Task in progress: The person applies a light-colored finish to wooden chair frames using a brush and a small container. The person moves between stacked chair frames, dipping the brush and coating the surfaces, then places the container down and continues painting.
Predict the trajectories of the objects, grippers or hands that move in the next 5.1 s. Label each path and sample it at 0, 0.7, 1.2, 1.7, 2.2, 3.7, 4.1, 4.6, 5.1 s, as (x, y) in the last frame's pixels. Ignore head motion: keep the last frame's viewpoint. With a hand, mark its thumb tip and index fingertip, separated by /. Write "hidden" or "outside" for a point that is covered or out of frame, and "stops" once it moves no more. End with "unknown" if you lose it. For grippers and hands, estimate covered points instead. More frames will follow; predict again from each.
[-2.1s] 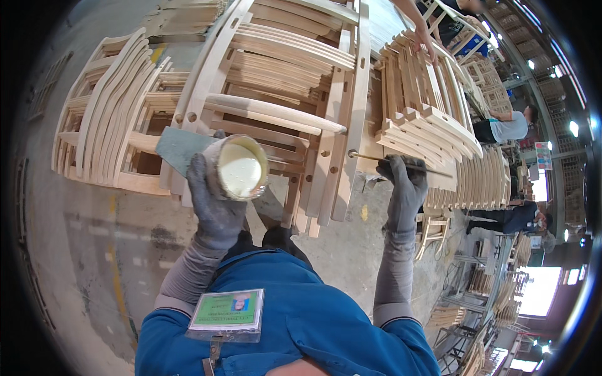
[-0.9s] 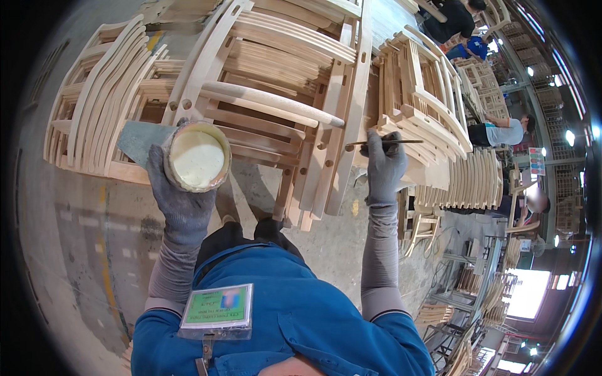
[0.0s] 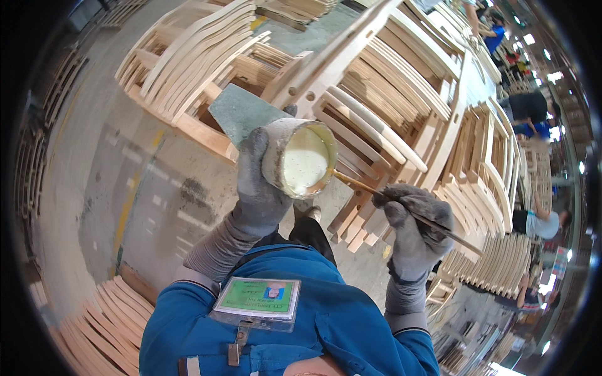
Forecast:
small round cup of cream-colored liquid: (299, 158) (269, 148) (222, 152) (211, 164) (211, 181) (311, 90) (295, 62) (273, 65) (274, 60)
thin wooden-handled brush: (404, 211) (360, 210) (339, 66) (320, 71) (315, 66) (362, 71) (415, 29) (391, 28) (397, 23)
flat gray metal scraper: (245, 117) (204, 138) (175, 147) (166, 164) (162, 184) (273, 60) (260, 37) (238, 43) (243, 34)
left hand: (255, 138)/(289, 113) (276, 157)/(250, 117) (249, 159)/(202, 134) (235, 168)/(187, 150) (230, 183)/(185, 167) (282, 74)/(301, 71) (264, 45)/(295, 44) (290, 78)/(265, 48) (263, 50)/(272, 45)
right hand: (386, 213)/(405, 202) (361, 212)/(371, 201) (322, 72)/(328, 71) (309, 80)/(316, 75) (302, 78)/(314, 74) (382, 66)/(372, 68) (410, 22)/(409, 28) (379, 25)/(384, 27) (379, 20)/(382, 24)

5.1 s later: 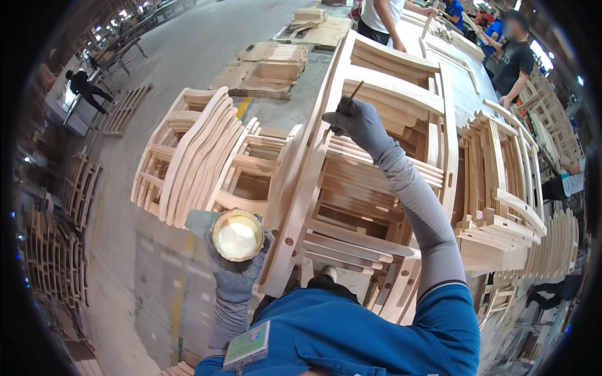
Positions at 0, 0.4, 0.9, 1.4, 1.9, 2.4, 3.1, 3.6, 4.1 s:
small round cup of cream-colored liquid: (238, 236) (240, 234) (248, 227) (270, 232) (273, 215) (262, 213) (242, 211) (239, 227) (317, 273)
thin wooden-handled brush: (345, 108) (337, 129) (320, 226) (323, 211) (435, 196) (476, 168) (465, 164) (455, 202) (483, 271)
flat gray metal scraper: (202, 225) (202, 222) (206, 215) (224, 211) (237, 194) (229, 192) (209, 194) (206, 206) (279, 249)
left hand: (224, 237)/(232, 216) (210, 231)/(232, 211) (221, 229)/(232, 204) (255, 238)/(253, 210) (240, 205)/(272, 192) (231, 202)/(259, 190) (211, 205)/(237, 189) (208, 218)/(236, 202) (285, 262)/(319, 248)
right hand: (324, 118)/(332, 118) (330, 134)/(332, 131) (303, 237)/(303, 223) (339, 205)/(334, 203) (455, 191)/(445, 192) (468, 158)/(472, 164) (455, 163)/(464, 164) (453, 200)/(454, 202) (478, 270)/(483, 270)

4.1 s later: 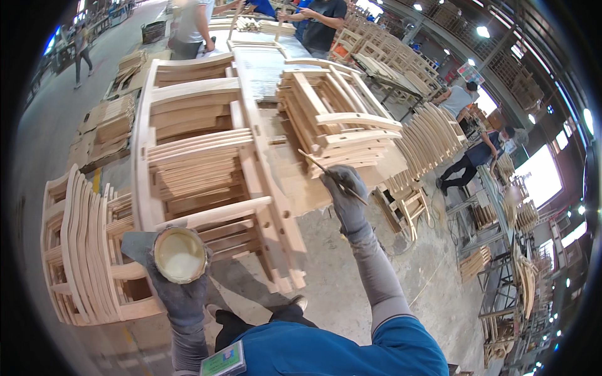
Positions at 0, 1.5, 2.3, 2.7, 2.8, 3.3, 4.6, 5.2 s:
small round cup of cream-colored liquid: (180, 255) (367, 117) (353, 109) (332, 113) (330, 114) (329, 114) (355, 104) (342, 101)
thin wooden-handled brush: (333, 177) (409, 141) (387, 111) (370, 96) (369, 96) (369, 99) (371, 93) (343, 48)
flat gray metal scraper: (139, 247) (344, 110) (331, 100) (315, 104) (313, 105) (313, 105) (335, 94) (322, 94)
left hand: (149, 256)/(169, 232) (354, 112)/(355, 107) (337, 102)/(340, 99) (321, 108)/(322, 102) (319, 109)/(319, 103) (320, 109)/(317, 104) (341, 96)/(348, 94) (334, 96)/(328, 95)
right hand: (328, 179)/(332, 175) (406, 146)/(409, 137) (392, 110)/(390, 107) (368, 98)/(366, 101) (366, 99)/(365, 100) (365, 103)/(368, 103) (377, 89)/(372, 90) (340, 43)/(340, 46)

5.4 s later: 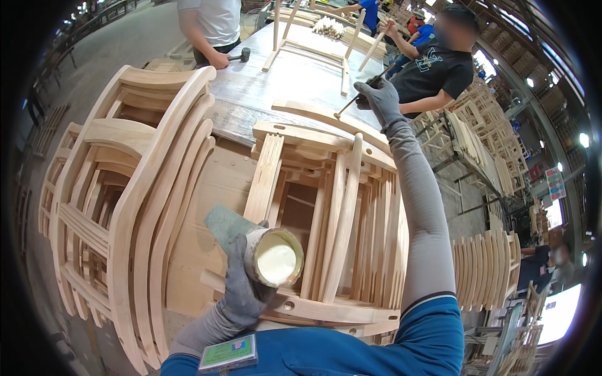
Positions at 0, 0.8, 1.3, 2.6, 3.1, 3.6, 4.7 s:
small round cup of cream-colored liquid: (274, 258) (274, 258) (265, 252) (251, 246) (240, 243) (240, 244) (252, 242)
thin wooden-handled brush: (366, 89) (352, 87) (379, 186) (445, 150) (432, 145) (430, 135) (440, 155)
flat gray metal scraper: (229, 228) (227, 229) (211, 231) (207, 227) (199, 224) (197, 226) (209, 220)
left hand: (287, 279)/(251, 229) (234, 239)/(266, 228) (223, 240)/(258, 223) (216, 242)/(242, 218) (206, 239)/(232, 217) (206, 238)/(232, 217) (217, 238)/(245, 212)
right hand: (355, 82)/(360, 89) (340, 86)/(345, 89) (377, 184)/(376, 172) (447, 140)/(446, 144) (432, 133)/(431, 139) (423, 130)/(426, 134) (440, 150)/(438, 148)

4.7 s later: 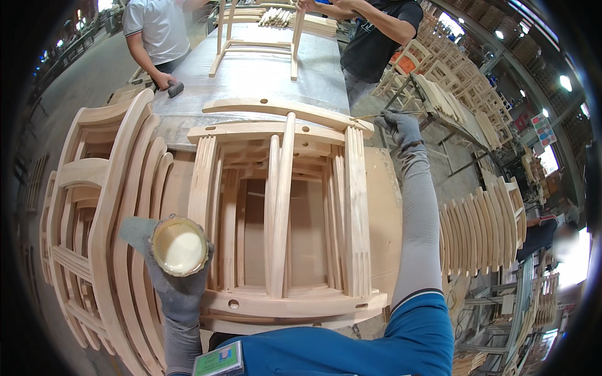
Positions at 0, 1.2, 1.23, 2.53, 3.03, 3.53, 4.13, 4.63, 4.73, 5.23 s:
small round cup of cream-colored liquid: (179, 246) (206, 248) (200, 247) (232, 264) (261, 301) (273, 301) (220, 291) (212, 300) (222, 306) (245, 321)
thin wooden-handled brush: (388, 115) (341, 144) (355, 129) (350, 265) (333, 290) (403, 303) (403, 297) (397, 301) (392, 295) (406, 300)
flat gray metal scraper: (137, 233) (158, 231) (153, 231) (175, 236) (206, 266) (225, 272) (171, 270) (164, 279) (171, 286) (196, 311)
left hand: (146, 248)/(168, 220) (172, 238)/(202, 221) (167, 238)/(196, 220) (187, 249)/(221, 231) (216, 278)/(258, 268) (233, 280)/(274, 272) (179, 283)/(216, 262) (175, 298)/(208, 271) (182, 303)/(216, 278) (249, 331)/(226, 292)
right hand: (385, 109)/(383, 107) (349, 137)/(338, 141) (362, 121)/(352, 125) (339, 274)/(346, 256) (359, 285)/(349, 280) (427, 298)/(420, 297) (404, 292)/(402, 292) (382, 303)/(387, 302) (374, 300)/(378, 296) (392, 302)/(396, 298)

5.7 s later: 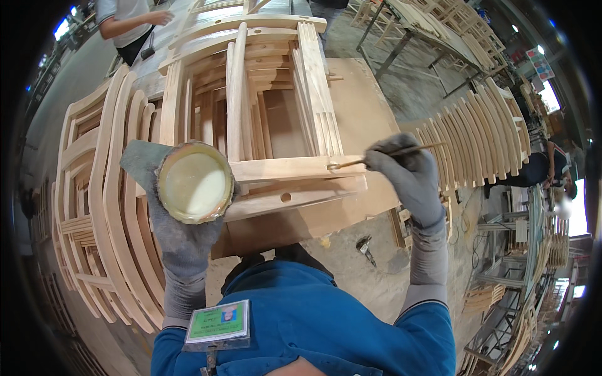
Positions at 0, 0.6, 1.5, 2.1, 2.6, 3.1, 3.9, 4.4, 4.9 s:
small round cup of cream-colored liquid: (195, 182) (171, 202) (191, 212) (205, 213) (177, 208) (159, 210) (151, 210) (160, 211) (149, 205)
thin wooden-handled brush: (388, 155) (377, 167) (266, 267) (272, 263) (326, 178) (303, 179) (306, 183) (210, 230) (200, 249)
flat gray metal scraper: (143, 163) (122, 188) (145, 205) (154, 192) (128, 195) (113, 203) (109, 205) (115, 201) (108, 207)
left hand: (148, 180)/(184, 152) (131, 202)/(161, 170) (154, 211)/(178, 181) (160, 201)/(192, 175) (136, 204)/(165, 177) (123, 213)/(146, 183) (115, 214)/(136, 185) (122, 210)/(145, 179) (111, 213)/(134, 174)
right hand: (373, 157)/(375, 151) (397, 162)/(394, 162) (258, 276)/(253, 268) (290, 277)/(299, 266) (309, 176)/(319, 176) (279, 187)/(298, 182) (286, 189)/(297, 181) (203, 235)/(204, 223) (211, 268)/(210, 259)

